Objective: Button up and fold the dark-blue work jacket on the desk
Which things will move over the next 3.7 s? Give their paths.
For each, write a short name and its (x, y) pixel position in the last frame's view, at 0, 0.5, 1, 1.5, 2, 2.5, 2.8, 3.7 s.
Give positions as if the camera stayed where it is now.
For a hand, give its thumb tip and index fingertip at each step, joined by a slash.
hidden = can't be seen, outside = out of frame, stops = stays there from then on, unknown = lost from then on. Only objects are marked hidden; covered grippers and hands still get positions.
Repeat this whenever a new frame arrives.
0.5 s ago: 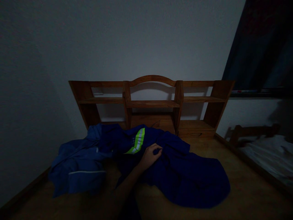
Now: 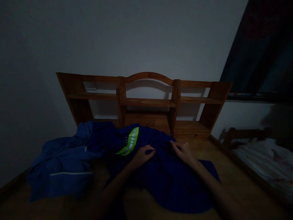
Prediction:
right hand: (172, 144)/(176, 151) (170, 153)/(173, 134) (168, 149)/(166, 142) (165, 154)/(164, 144) (165, 153)/(163, 147) (166, 152)/(166, 152) (165, 153)/(164, 154) (164, 155)/(162, 153)

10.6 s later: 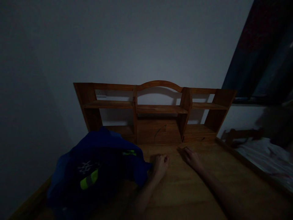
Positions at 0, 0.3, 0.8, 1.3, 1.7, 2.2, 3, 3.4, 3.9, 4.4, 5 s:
dark-blue work jacket with reflective stripes: (103, 164) (103, 164) (103, 164) (103, 164) (103, 164) (103, 164) (103, 164) (103, 164) (103, 164) (106, 162) (152, 124)
left hand: (168, 157)/(167, 162) (168, 157)/(168, 162) (169, 159)/(167, 162) (171, 161)/(168, 166) (171, 161)/(168, 166) (171, 161)/(168, 166) (171, 162)/(168, 166) (171, 161)/(167, 166) (160, 158)/(157, 156) (119, 158)/(130, 148) (151, 78)/(159, 68)
right hand: (183, 153)/(182, 152) (183, 153)/(181, 152) (188, 153)/(185, 152) (185, 156)/(182, 156) (185, 156)/(182, 157) (185, 157)/(182, 157) (185, 157)/(182, 158) (185, 157)/(182, 157) (186, 156)/(183, 157) (164, 173)/(159, 155) (198, 102)/(192, 94)

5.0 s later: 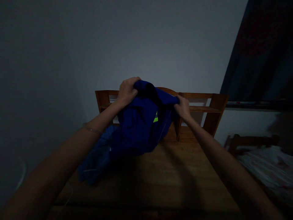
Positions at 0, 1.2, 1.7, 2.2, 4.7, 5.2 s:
dark-blue work jacket with reflective stripes: (143, 120) (178, 100) (182, 103) (187, 106) (163, 177) (164, 182)
right hand: (175, 105)/(172, 99) (243, 23)/(227, 49) unknown

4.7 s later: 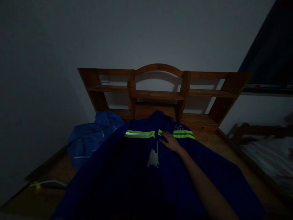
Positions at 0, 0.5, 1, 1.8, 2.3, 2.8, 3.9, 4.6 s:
dark-blue work jacket with reflective stripes: (155, 168) (155, 172) (156, 167) (154, 156) (154, 158) (153, 160) (155, 160) (156, 162)
right hand: (161, 141)/(160, 134) (162, 141)/(161, 135) (156, 140)/(161, 140) (160, 140)/(156, 138) (158, 144)/(160, 138) (157, 158)/(159, 162) (160, 138)/(157, 137) (161, 136)/(158, 135)

